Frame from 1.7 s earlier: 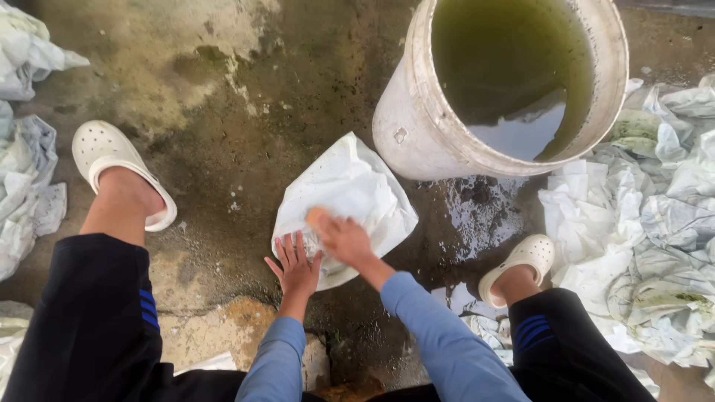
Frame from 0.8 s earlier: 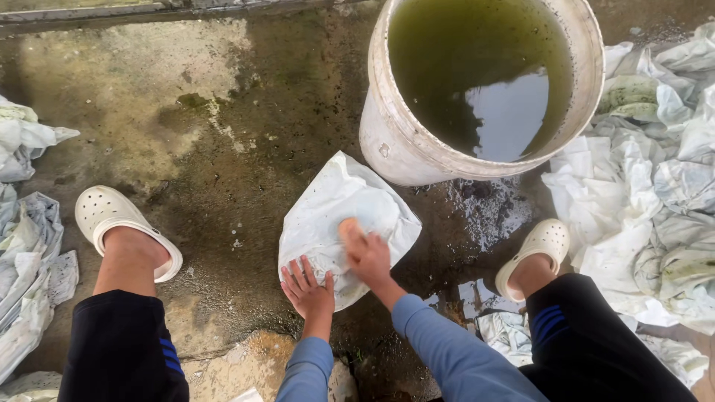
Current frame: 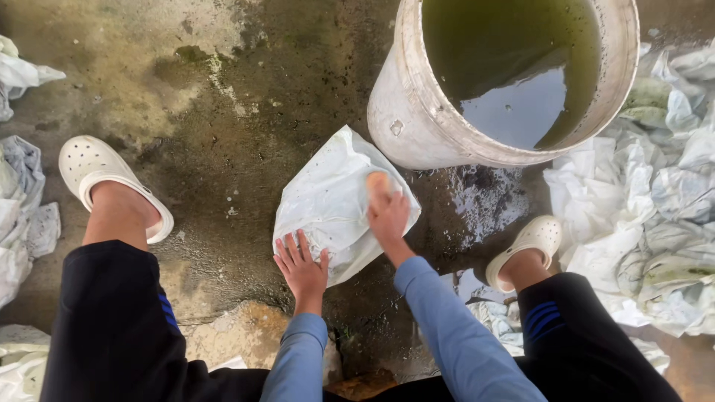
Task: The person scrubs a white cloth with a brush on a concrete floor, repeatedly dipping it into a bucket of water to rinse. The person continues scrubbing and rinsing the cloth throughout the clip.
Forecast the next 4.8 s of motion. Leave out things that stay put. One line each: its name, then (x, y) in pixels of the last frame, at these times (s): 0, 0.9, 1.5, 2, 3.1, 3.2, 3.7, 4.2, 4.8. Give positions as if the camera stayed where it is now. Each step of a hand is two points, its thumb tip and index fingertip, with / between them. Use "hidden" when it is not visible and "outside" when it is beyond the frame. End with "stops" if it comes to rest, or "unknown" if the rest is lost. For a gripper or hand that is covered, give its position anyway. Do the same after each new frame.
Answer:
wooden scrub brush: (379, 189) (353, 146) (314, 182) (292, 204) (345, 143) (331, 149) (310, 177) (304, 185) (293, 225)
right hand: (366, 205)/(373, 187) (347, 164)/(343, 141) (317, 203)/(312, 192) (300, 212)/(288, 196) (338, 159)/(341, 133) (325, 172)/(323, 145) (314, 195)/(305, 175) (307, 206)/(296, 184) (302, 231)/(288, 222)

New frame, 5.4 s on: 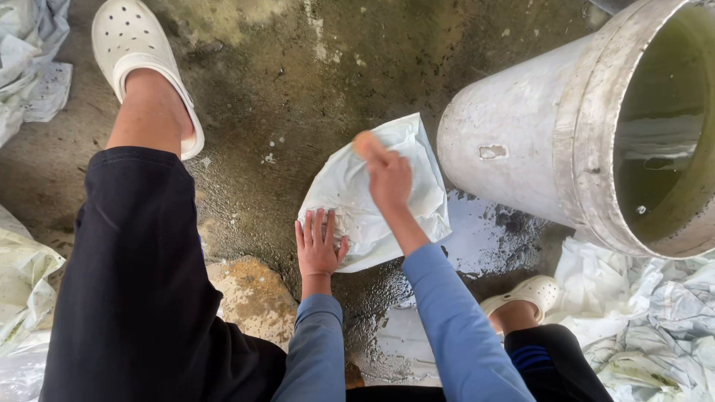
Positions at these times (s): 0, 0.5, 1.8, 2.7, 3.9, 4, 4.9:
wooden scrub brush: (370, 150) (392, 143) (360, 178) (329, 201) (382, 246) (371, 234) (344, 190)
left hand: (345, 238)/(334, 214) (346, 240)/(334, 215) (345, 241)/(333, 216) (345, 241)/(334, 216) (347, 240)/(324, 222) stops
right hand: (369, 174)/(369, 154) (380, 162)/(382, 141) (365, 190)/(364, 172) (339, 211)/(337, 206) (389, 254)/(377, 247) (381, 243)/(367, 236) (356, 201)/(344, 192)

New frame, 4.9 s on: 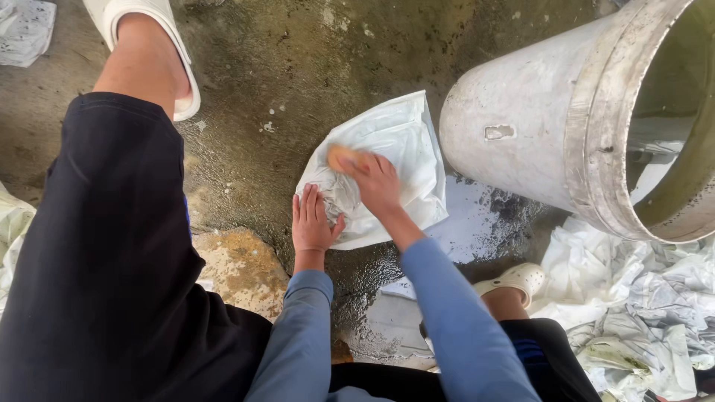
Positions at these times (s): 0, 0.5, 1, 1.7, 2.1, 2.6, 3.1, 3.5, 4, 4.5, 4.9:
wooden scrub brush: (344, 160) (386, 202) (379, 193) (427, 158) (384, 200) (361, 223) (384, 215) (368, 238) (332, 249) (324, 243) (322, 242)
left hand: (342, 214)/(321, 194) (343, 217)/(321, 195) (342, 218)/(321, 187) (350, 220)/(323, 182) (351, 222)/(323, 181) (347, 223)/(323, 183) (346, 216)/(349, 201) (350, 199)/(345, 196) stops
right hand: (356, 172)/(344, 162) (394, 210)/(382, 201) (381, 202)/(374, 189) (409, 169)/(428, 148) (386, 212)/(380, 197) (372, 226)/(370, 212) (371, 232)/(385, 208) (367, 254)/(369, 233) (337, 260)/(341, 250) (329, 254)/(332, 237) (326, 253)/(330, 237)

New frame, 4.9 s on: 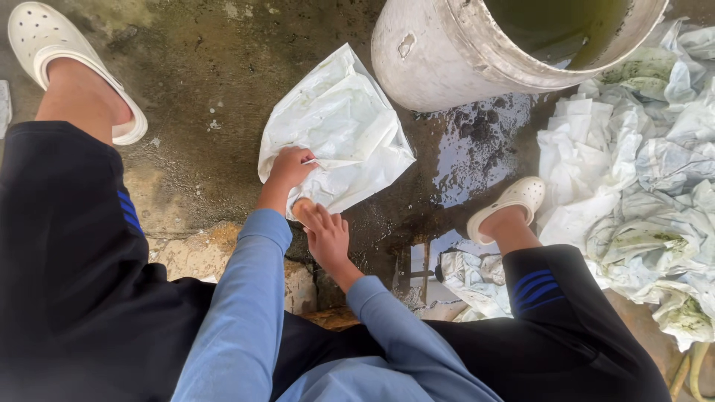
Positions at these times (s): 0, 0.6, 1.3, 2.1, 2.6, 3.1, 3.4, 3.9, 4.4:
white cloth: (335, 133) (319, 138) (361, 158) (339, 139) (330, 138) stops
wooden scrub brush: (306, 212) (425, 167) (453, 175) (429, 174) (367, 159) (357, 161) (335, 182) (362, 175) (386, 161)
left hand: (317, 165)/(314, 161) (263, 145)/(263, 145) (369, 196)/(337, 171) (337, 193)/(344, 141) (339, 192)/(334, 143) stops
right hand: (314, 222)/(311, 205) (419, 166)/(439, 158) (458, 171)/(470, 174) (435, 171)/(445, 172) (365, 174)/(367, 157) (364, 175)/(364, 160) (342, 194)/(341, 177) (368, 187)/(363, 175) (380, 178)/(383, 165)

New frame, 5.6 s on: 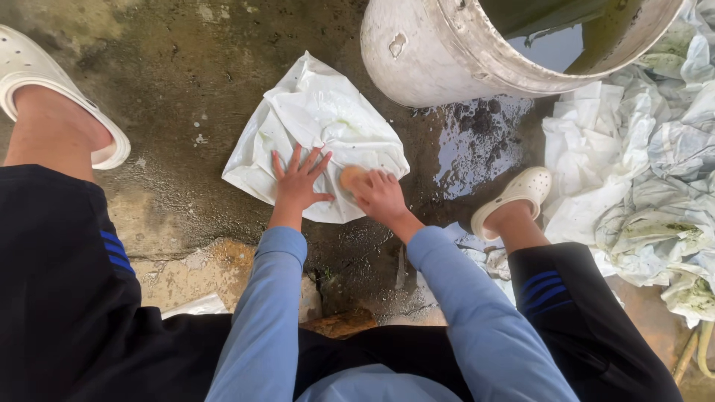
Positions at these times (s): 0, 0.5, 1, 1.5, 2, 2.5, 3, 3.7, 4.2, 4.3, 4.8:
white cloth: (314, 140) (313, 141) (313, 141) (316, 144) (318, 145) (315, 151) (374, 195) (347, 183) (348, 189) (347, 186) (344, 184)
wooden scrub brush: (355, 180) (350, 192) (354, 197) (441, 161) (446, 178) (480, 172) (507, 166) (450, 150) (331, 153) (341, 140) (326, 139)
left hand: (334, 200)/(332, 155) (333, 200)/(332, 155) (334, 200)/(331, 154) (331, 197)/(331, 153) (389, 209)/(382, 177) (366, 203)/(372, 194) (300, 199)/(306, 164) (329, 208)/(322, 177) (326, 218)/(288, 182) (319, 212)/(290, 191) (310, 210)/(281, 179)
right hand: (361, 197)/(354, 184) (357, 206)/(350, 195) (362, 211)/(355, 199) (441, 160)/(453, 155) (459, 181)/(456, 186) (493, 177)/(488, 181) (526, 174)/(512, 165) (462, 149)/(456, 145) (335, 168)/(334, 152) (345, 159)/(344, 143) (333, 157)/(332, 149)

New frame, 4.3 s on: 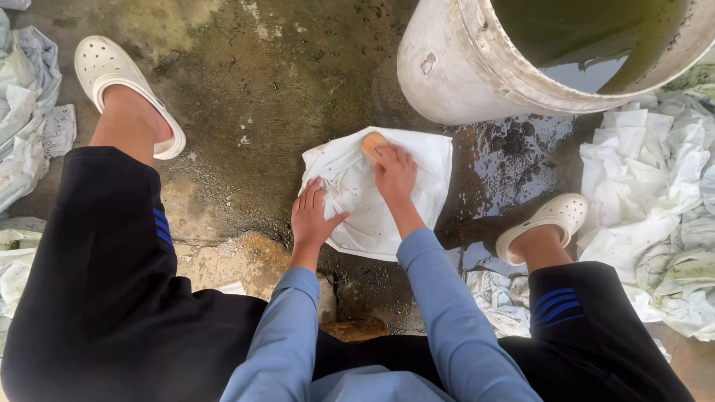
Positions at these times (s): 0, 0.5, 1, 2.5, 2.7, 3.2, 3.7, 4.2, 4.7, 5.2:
white cloth: (378, 191) (375, 189) (377, 187) (376, 191) (377, 193) (381, 201) (372, 184) (335, 134) (364, 144) (366, 142)
wooden scrub brush: (377, 147) (362, 145) (357, 136) (395, 144) (394, 170) (404, 196) (416, 198) (466, 171) (399, 202) (412, 192)
left hand: (349, 213)/(324, 191) (341, 211)/(317, 179) (342, 207)/(321, 177) (347, 205)/(326, 176) (347, 205)/(329, 180) (352, 198)/(354, 186) (341, 195)/(344, 181) (344, 179)/(318, 172) (377, 202)/(375, 174) (384, 200)/(373, 164)
right hand: (378, 166)/(379, 150) (367, 162)/(367, 155) (347, 154)/(349, 151) (389, 160)/(394, 146) (390, 186)/(396, 173) (395, 210)/(405, 198) (410, 198)/(423, 189) (464, 170)/(486, 167) (396, 212)/(404, 203) (407, 203)/(414, 193)

